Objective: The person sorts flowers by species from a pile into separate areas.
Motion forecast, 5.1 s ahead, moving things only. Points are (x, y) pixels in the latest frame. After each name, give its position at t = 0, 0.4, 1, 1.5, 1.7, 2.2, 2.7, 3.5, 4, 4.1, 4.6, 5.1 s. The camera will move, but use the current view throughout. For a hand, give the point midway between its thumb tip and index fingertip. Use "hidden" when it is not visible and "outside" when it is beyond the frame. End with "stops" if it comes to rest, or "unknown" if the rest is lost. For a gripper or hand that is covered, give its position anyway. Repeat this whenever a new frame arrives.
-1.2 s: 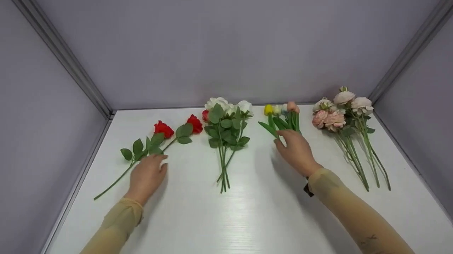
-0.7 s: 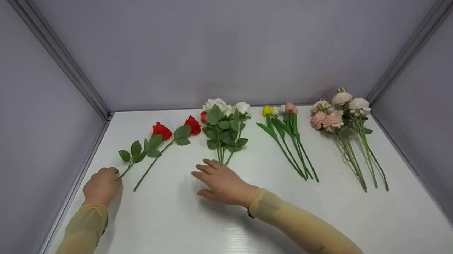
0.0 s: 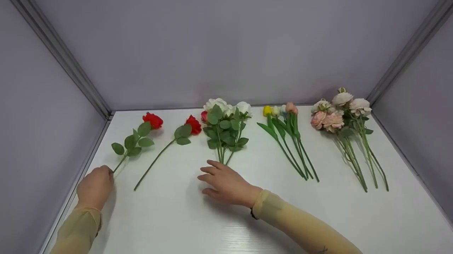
red rose with many leaves: (130, 150) (156, 125) (239, 127) (243, 132) (248, 131) (250, 132) (249, 132) (244, 132) (236, 134) (234, 135) stops
left hand: (113, 175) (154, 156) (235, 162) (243, 175) (247, 184) (249, 187) (247, 187) (246, 184) (229, 198) (226, 199) (221, 198) (171, 166)
right hand: (202, 182) (219, 157) (236, 144) (241, 147) (245, 145) (249, 148) (247, 151) (244, 154) (237, 147) (235, 149) (235, 151) (241, 145)

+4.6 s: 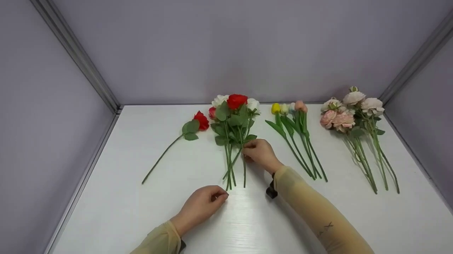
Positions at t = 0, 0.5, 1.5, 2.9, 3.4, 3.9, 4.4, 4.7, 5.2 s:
red rose with few leaves: (179, 137) (179, 137) (156, 142) (274, 134) (270, 137) (265, 142) (265, 140) (261, 136) (223, 127)
left hand: (228, 195) (179, 162) (152, 168) (267, 176) (265, 184) (262, 186) (258, 179) (248, 173) (218, 155)
right hand: (243, 148) (249, 142) (225, 167) (269, 141) (266, 144) (262, 147) (261, 145) (260, 145) (259, 150)

